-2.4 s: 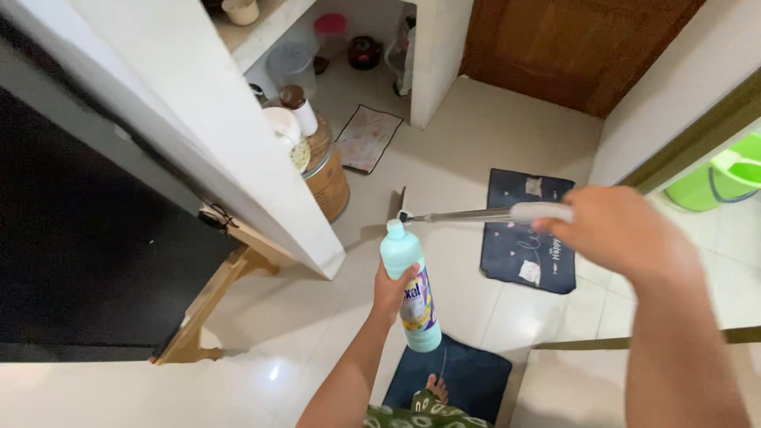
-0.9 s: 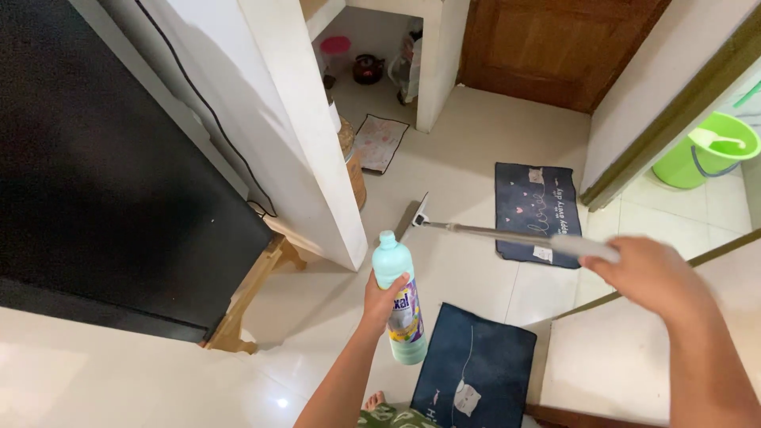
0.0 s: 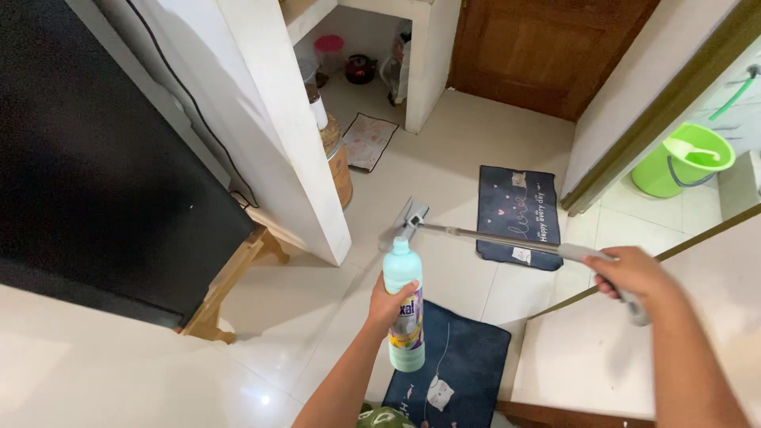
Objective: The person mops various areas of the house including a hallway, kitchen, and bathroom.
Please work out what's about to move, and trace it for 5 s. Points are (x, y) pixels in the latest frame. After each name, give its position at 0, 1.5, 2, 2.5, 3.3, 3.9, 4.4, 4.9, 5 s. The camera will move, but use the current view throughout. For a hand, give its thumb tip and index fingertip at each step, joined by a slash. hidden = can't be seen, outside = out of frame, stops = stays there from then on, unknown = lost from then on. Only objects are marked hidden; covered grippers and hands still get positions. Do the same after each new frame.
grey flat mop with metal pole: (493, 239) (383, 223) (374, 245) (368, 238) (453, 176) (514, 60) outside outside outside
light turquoise cleaner bottle: (404, 306) (344, 266) (345, 252) (332, 250) (414, 197) (480, 87) outside outside outside
left hand: (416, 282)/(404, 268) (358, 252)/(348, 239) (360, 241)/(353, 233) (350, 240)/(343, 233) (425, 190)/(415, 180) (485, 86)/(471, 79) outside outside outside
right hand: (584, 261)/(592, 271) (422, 280)/(414, 278) (410, 307)/(400, 310) (398, 311)/(390, 314) (500, 207)/(500, 209) (557, 51)/(557, 48) outside outside outside

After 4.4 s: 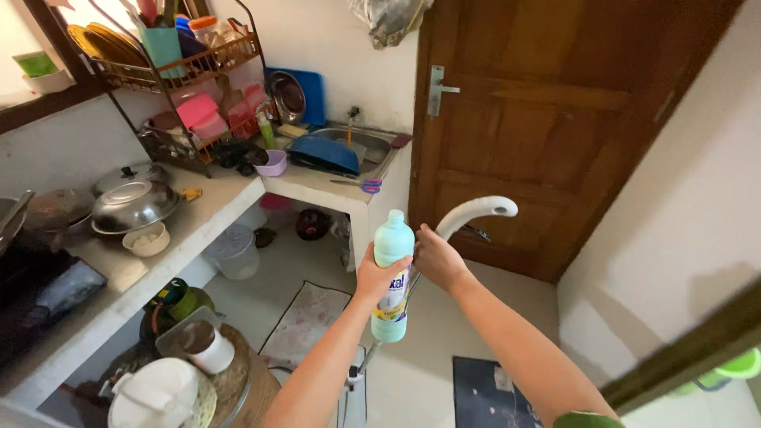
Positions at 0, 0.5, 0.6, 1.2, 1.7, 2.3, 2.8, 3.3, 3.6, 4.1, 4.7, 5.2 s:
grey flat mop with metal pole: (410, 283) (392, 190) (388, 171) (361, 169) (360, 164) (358, 174) (364, 168) (364, 168) hidden hidden hidden hidden
light turquoise cleaner bottle: (391, 277) (381, 168) (376, 158) (341, 140) (348, 136) (347, 144) (348, 147) (348, 147) hidden hidden hidden hidden
left hand: (410, 259)/(392, 244) (387, 163)/(370, 162) (382, 154)/(363, 151) (348, 145)/(324, 143) (359, 149)/(335, 142) (361, 172)/(328, 161) (375, 182)/(365, 176) (505, 195)/(516, 197) (640, 270)/(653, 278) outside outside outside
right hand: (429, 263)/(431, 257) (393, 169)/(389, 161) (386, 159)/(379, 149) (358, 150)/(362, 150) (364, 159)/(356, 141) (358, 172)/(367, 149) (396, 172)/(398, 173) (558, 225)/(551, 220) (710, 336)/(699, 322) outside outside outside

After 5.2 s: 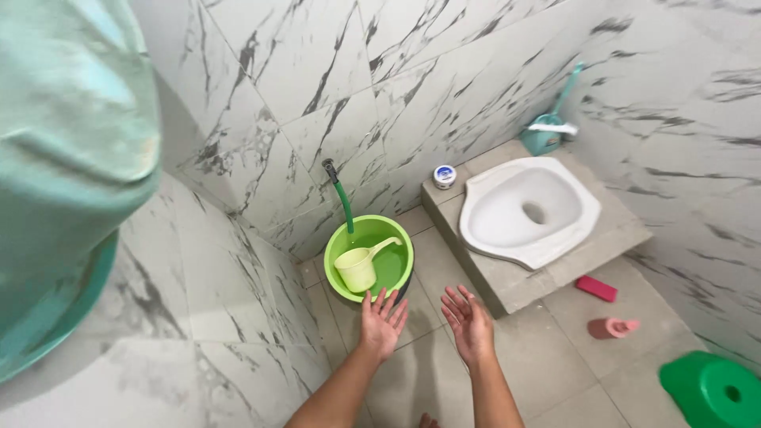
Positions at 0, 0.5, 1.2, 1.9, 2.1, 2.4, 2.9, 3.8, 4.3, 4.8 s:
pale yellow water dipper: (358, 266) (358, 266) (365, 270) (367, 254) (370, 244) (402, 261) (467, 323) (536, 381) outside (427, 327)
left hand: (365, 294)/(384, 289) (371, 259)/(386, 258) (375, 261)/(386, 268) (380, 267)/(387, 272) (383, 267)/(388, 267) (414, 283)/(418, 285) (483, 356)/(488, 364) (553, 396)/(567, 406) (553, 412)/(555, 412) (437, 347)/(447, 352)
right hand: (470, 295)/(458, 286) (415, 245)/(402, 245) (387, 265)/(389, 263) (382, 270)/(386, 265) (384, 267)/(387, 264) (413, 287)/(417, 285) (484, 361)/(489, 355) (559, 401)/(558, 403) (520, 403)/(523, 406) (442, 359)/(446, 346)

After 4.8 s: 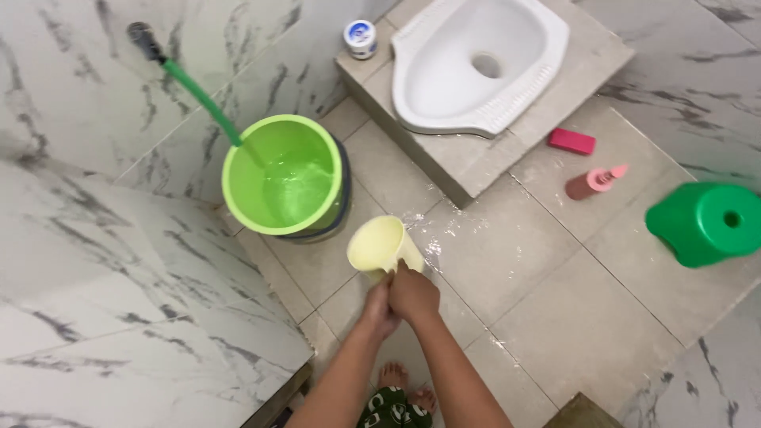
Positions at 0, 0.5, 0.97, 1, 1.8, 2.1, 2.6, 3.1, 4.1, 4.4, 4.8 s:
pale yellow water dipper: (383, 247) (281, 180) stops
left hand: (389, 273)/(405, 273) (280, 226)/(301, 219) (287, 324)/(332, 296) (280, 340)/(328, 311) outside outside outside outside outside outside outside
right hand: (397, 286)/(400, 268) (287, 247)/(308, 214) (408, 354)/(393, 314) (413, 377)/(394, 331) outside outside outside outside outside outside outside

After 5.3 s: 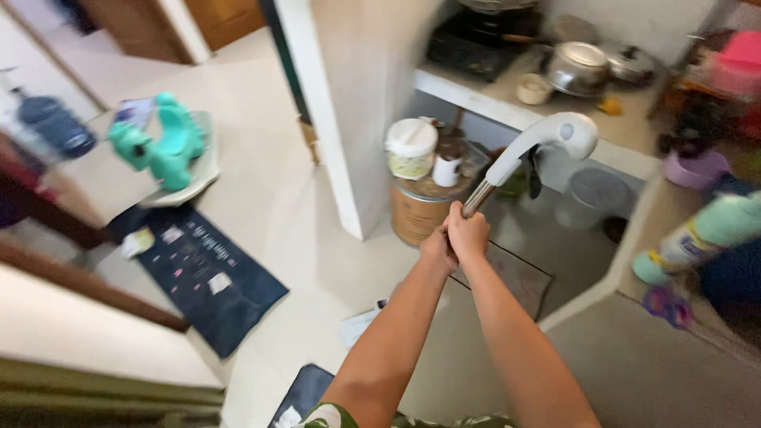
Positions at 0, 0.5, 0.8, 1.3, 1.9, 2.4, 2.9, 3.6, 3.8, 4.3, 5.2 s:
grey flat mop with metal pole: (458, 224) (383, 248) (353, 299) (277, 341) outside outside outside outside outside outside (113, 405)
left hand: (446, 224)/(454, 222) (364, 245)/(370, 243) (328, 294)/(333, 290) (250, 345)/(257, 340) (176, 425)/(184, 421) (154, 425)/(165, 417) (195, 422)/outside outside outside outside/(144, 422) (138, 383)/(135, 370)
right hand: (455, 204)/(449, 224) (381, 231)/(384, 245) (355, 275)/(358, 290) (271, 327)/(277, 337) (180, 409)/(183, 419) (170, 409)/(174, 409) (198, 423)/outside outside outside (137, 426)/outside (140, 379)/(151, 379)

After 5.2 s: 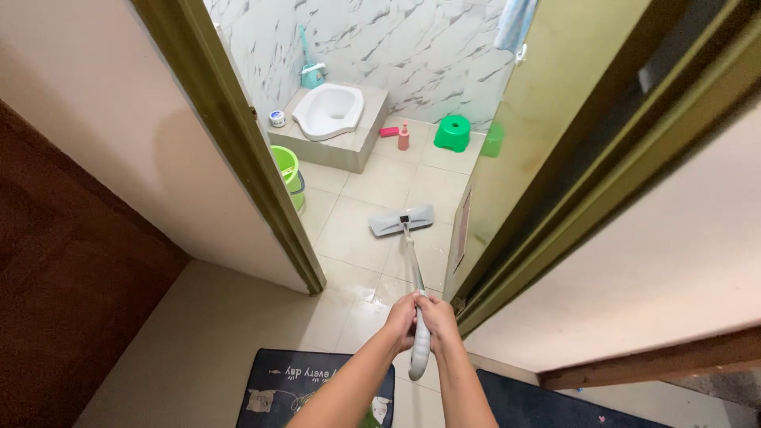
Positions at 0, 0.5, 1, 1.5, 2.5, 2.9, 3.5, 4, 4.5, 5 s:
grey flat mop with metal pole: (416, 271) (405, 215) (401, 153) (400, 143) (413, 250) (406, 233) (399, 194) (392, 230) (393, 245) (396, 230)
left hand: (417, 292)/(425, 298) (406, 244)/(414, 247) (397, 175)/(392, 175) (389, 176)/(381, 177) (429, 284)/(447, 289) (416, 257)/(433, 264) (412, 215)/(429, 222) (402, 252)/(418, 261) (397, 259)/(409, 279) (394, 262)/(397, 267)
right hand: (416, 295)/(412, 299) (410, 245)/(404, 248) (404, 176)/(399, 180) (397, 173)/(393, 178) (429, 294)/(422, 301) (414, 263)/(409, 274) (411, 223)/(409, 236) (398, 260)/(395, 271) (391, 270)/(385, 283) (393, 267)/(387, 275)

